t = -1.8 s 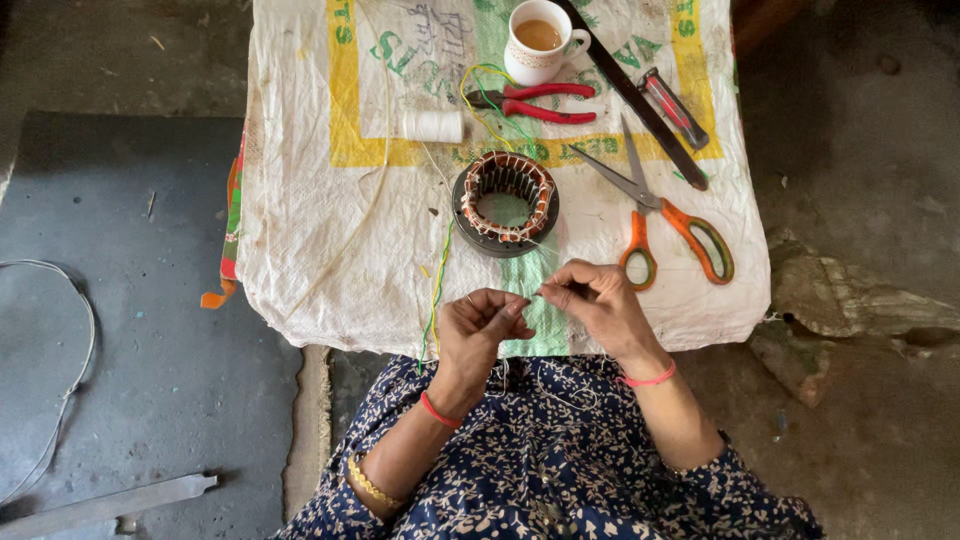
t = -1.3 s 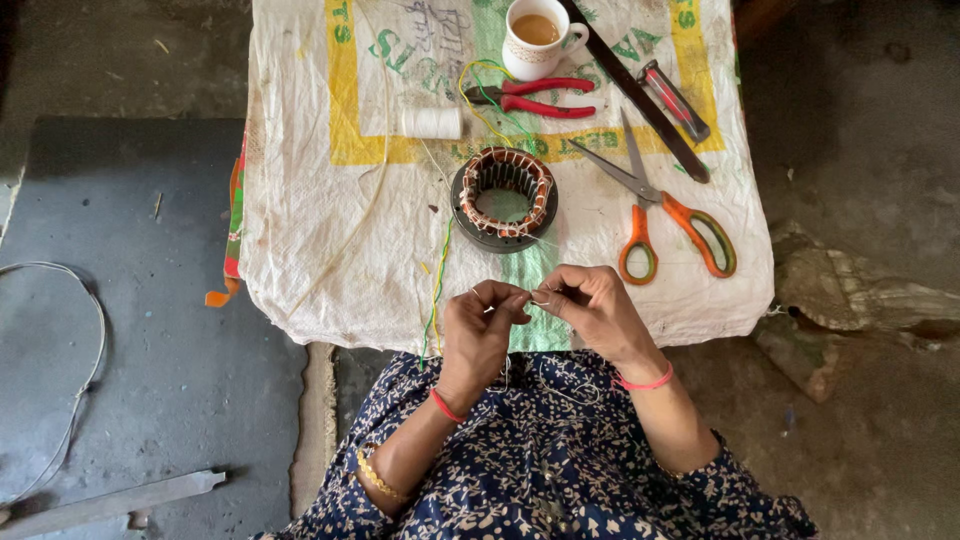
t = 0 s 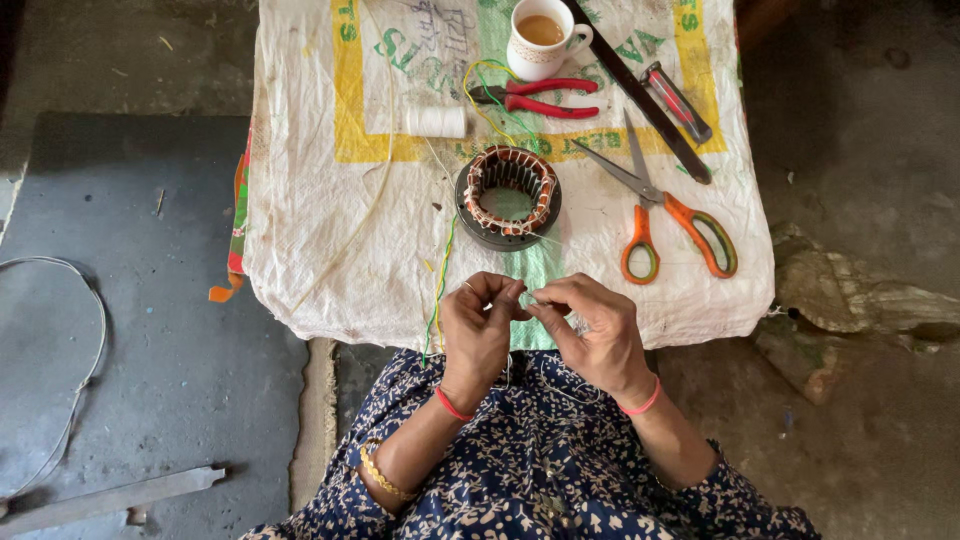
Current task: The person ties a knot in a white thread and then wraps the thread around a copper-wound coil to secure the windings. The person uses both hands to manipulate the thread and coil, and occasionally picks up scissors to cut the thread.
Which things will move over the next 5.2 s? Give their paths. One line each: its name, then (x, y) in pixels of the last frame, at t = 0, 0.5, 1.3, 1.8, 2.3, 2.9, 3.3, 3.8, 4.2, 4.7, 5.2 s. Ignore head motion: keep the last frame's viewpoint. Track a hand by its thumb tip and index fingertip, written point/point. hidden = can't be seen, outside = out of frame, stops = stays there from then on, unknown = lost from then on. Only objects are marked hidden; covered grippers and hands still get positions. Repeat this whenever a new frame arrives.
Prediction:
white thread: (534, 301) (539, 304) (543, 294) (558, 297) (551, 307) (556, 292) (550, 302) (547, 294) (561, 302) (558, 294) (565, 303)
thin metal needle: (526, 293) (534, 301) (540, 301) (544, 300) (548, 305) (545, 298) (547, 300) (546, 298) (556, 301) (548, 301) (544, 297)
left hand: (518, 284)/(520, 291) (524, 295)/(528, 304) (533, 294)/(535, 298) (530, 291)/(535, 301) (537, 299)/(539, 307) (527, 295)/(529, 301) (529, 299)/(527, 302) (528, 295)/(528, 301) (534, 301)/(531, 307) (527, 297)/(527, 303) (516, 296)/(518, 296)
right hand: (535, 305)/(540, 291) (548, 304)/(547, 298) (548, 295)/(555, 300) (579, 294)/(580, 272) (563, 310)/(572, 314) (564, 311)/(559, 280) (566, 298)/(562, 323) (549, 309)/(558, 281) (573, 305)/(567, 323) (566, 311)/(567, 284) (595, 294)/(591, 318)

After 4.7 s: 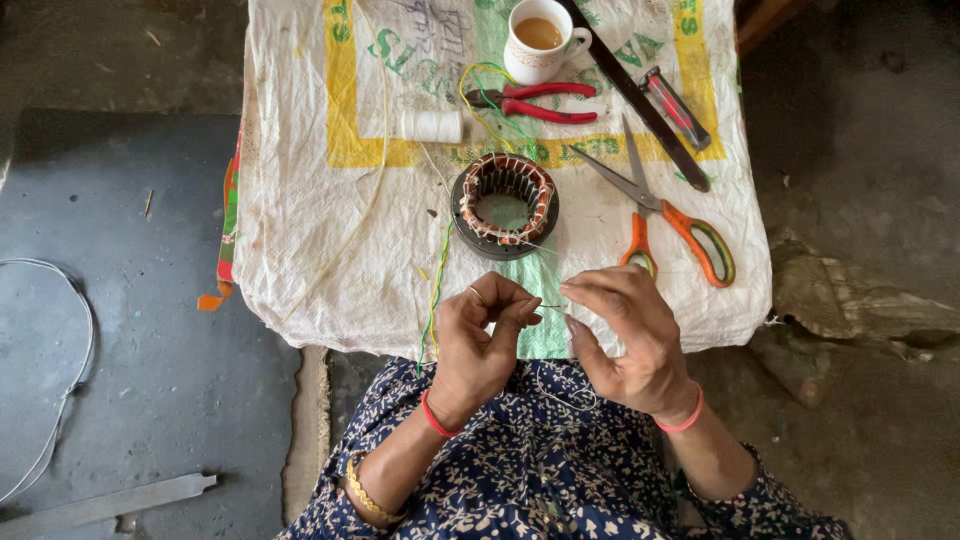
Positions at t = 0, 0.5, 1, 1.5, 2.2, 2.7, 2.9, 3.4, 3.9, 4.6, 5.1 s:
white thread: (561, 300) (568, 309) (560, 310) (588, 299) (563, 296) (556, 308) (557, 321) (563, 314) (571, 318) (565, 320) (573, 310)
right hand: (569, 318)/(571, 291) (598, 300)/(594, 324) (566, 318)/(567, 321) (590, 291)/(592, 309) (568, 311)/(578, 269) (576, 302)/(569, 314) (583, 303)/(571, 317) (558, 312)/(568, 297) (564, 317)/(582, 301) (574, 310)/(588, 340) (577, 334)/(583, 301)

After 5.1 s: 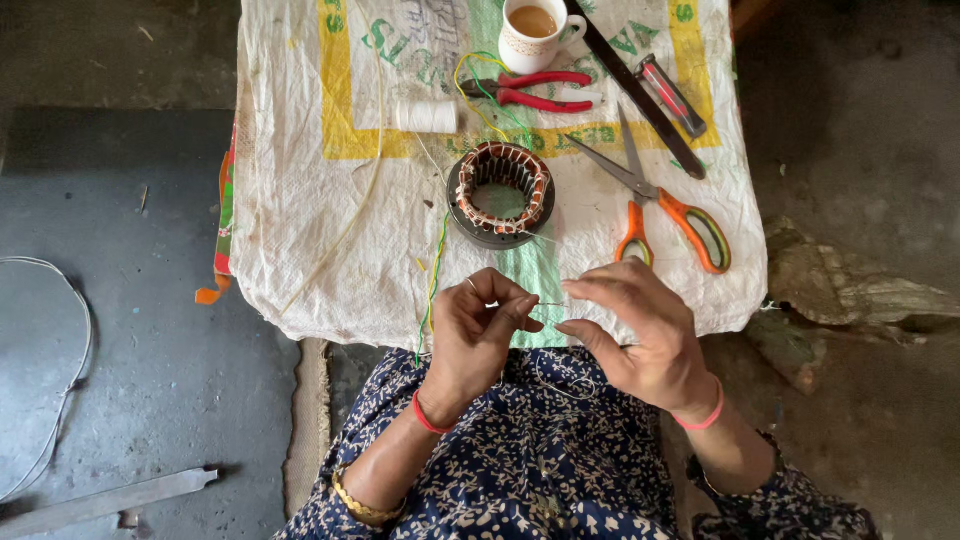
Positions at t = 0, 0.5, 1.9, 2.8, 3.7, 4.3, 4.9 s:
white thread: (567, 301) (565, 312) (582, 275) (548, 274) (552, 286) (549, 289) (551, 296)
thin metal needle: (549, 305) (558, 310) (540, 286) (547, 277) (549, 281) (551, 283) (552, 290)
left hand: (530, 298)/(528, 305) (538, 308)/(535, 313) (535, 285)/(534, 293) (533, 277)/(539, 280) (549, 301)/(553, 308) (538, 280)/(538, 283) (537, 275)/(534, 272)
right hand: (571, 324)/(577, 292) (572, 312)/(587, 327) (626, 231)/(619, 234) (558, 281)/(554, 285) (560, 277)/(565, 277) (565, 282)/(569, 282) (555, 310)/(559, 306)

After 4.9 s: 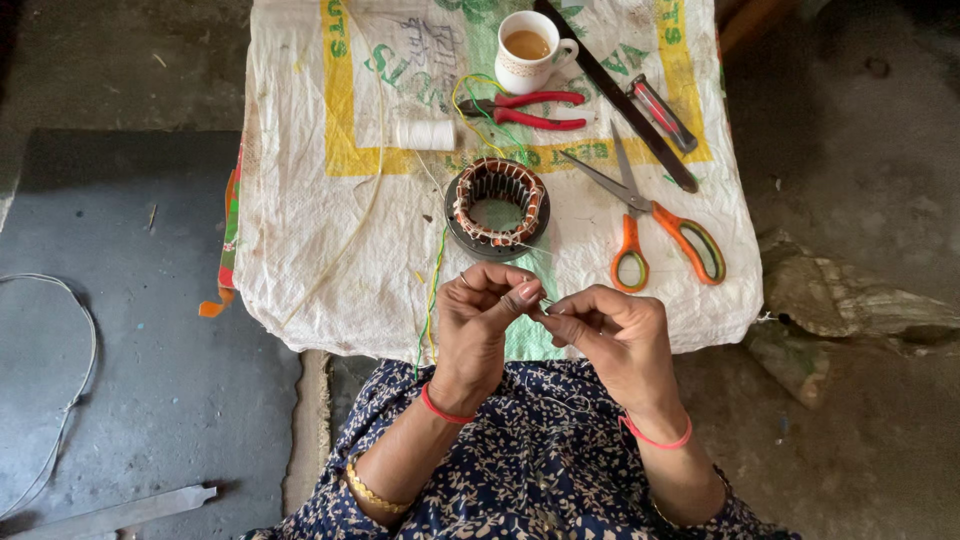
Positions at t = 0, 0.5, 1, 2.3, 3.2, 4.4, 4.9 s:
white thread: (545, 307) (541, 304) (542, 307) (545, 302) (548, 298) (528, 300) (520, 296)
thin metal needle: (545, 301) (544, 304) (543, 305) (540, 305) (532, 307) (524, 304) hidden
left hand: (530, 287)/(527, 284) (535, 293)/(531, 290) (534, 295)/(531, 292) (532, 290)/(526, 294) (514, 296)/(509, 297) (499, 295)/(495, 301) (505, 300)/(502, 304)
right hand: (549, 321)/(552, 317) (545, 324)/(551, 324) (545, 324)/(550, 324) (555, 306)/(553, 300) (566, 279)/(562, 294) (535, 313)/(529, 295) (525, 295)/(529, 295)

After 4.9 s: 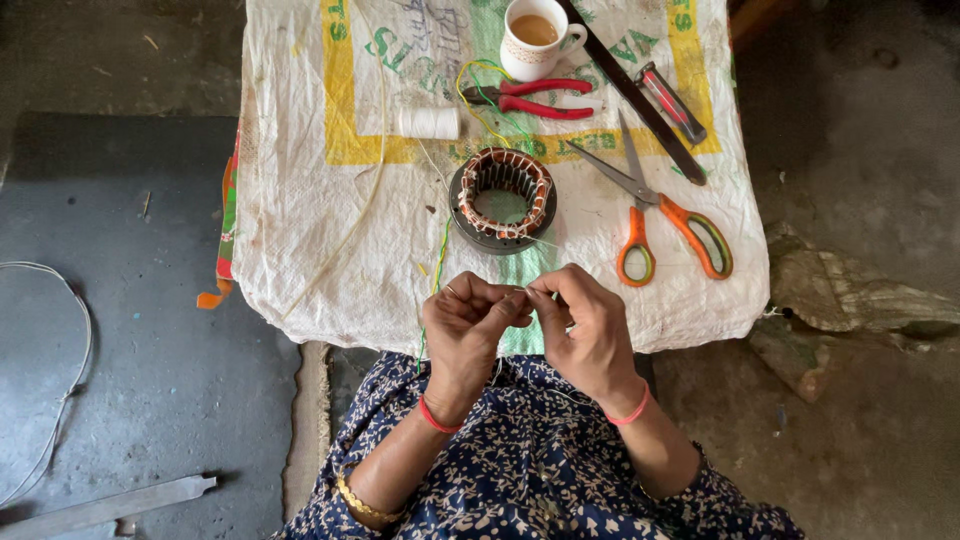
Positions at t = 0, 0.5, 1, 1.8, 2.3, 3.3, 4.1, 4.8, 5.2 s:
white thread: (530, 291) (541, 292) (557, 270) (553, 245) (560, 253) (551, 286) (561, 286) (559, 286) (552, 284)
left hand: (514, 294)/(510, 299) (513, 294)/(507, 301) (509, 285)/(501, 294) (546, 272)/(544, 270) (527, 256)/(533, 260) (542, 291)/(541, 285) (554, 293)/(554, 288) (540, 287)/(543, 284) (536, 290)/(539, 284)
right hand: (535, 291)/(539, 291) (552, 266)/(549, 277) (581, 239)/(571, 253) (567, 199)/(563, 212) (585, 233)/(585, 243) (558, 282)/(557, 285) (567, 285)/(574, 291) (572, 269)/(573, 291) (562, 294)/(555, 296)

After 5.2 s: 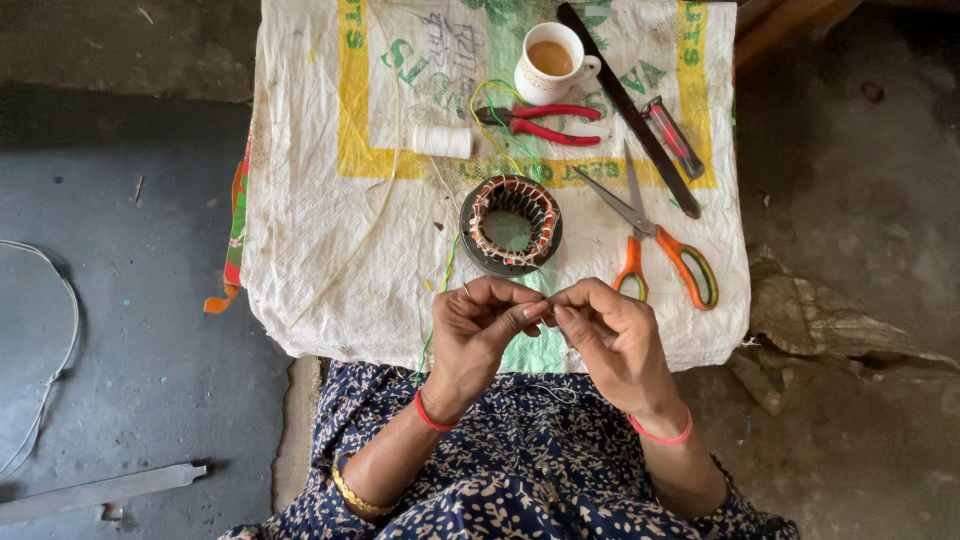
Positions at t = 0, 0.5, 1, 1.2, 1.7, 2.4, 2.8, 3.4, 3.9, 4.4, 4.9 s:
white thread: (550, 305) (552, 303) (563, 330) (560, 329) (544, 312) (539, 310) (537, 305) (538, 312) (548, 305) (558, 312) (540, 312)
thin metal needle: (555, 317) (556, 326) (557, 335) (559, 338) (533, 316) (499, 288) (524, 295) (525, 312) (533, 309) stops
left hand: (535, 308)/(538, 302) (538, 313)/(545, 307) (542, 320)/(551, 314) (544, 326)/(550, 312) (536, 308)/(535, 311) (490, 277)/(490, 288) (514, 285)/(518, 299) (523, 293)/(518, 300) (525, 296)/(530, 303) (533, 296)/(532, 306) (514, 292)/(539, 284)
right hand: (559, 315)/(552, 315) (559, 309)/(562, 317) (575, 309)/(557, 321) (574, 309)/(550, 316) (556, 306)/(543, 320) (584, 322)/(588, 328) (581, 288)/(584, 269) (555, 314)/(557, 323) (557, 311)/(556, 311) (546, 322)/(542, 318) (548, 315)/(546, 319)

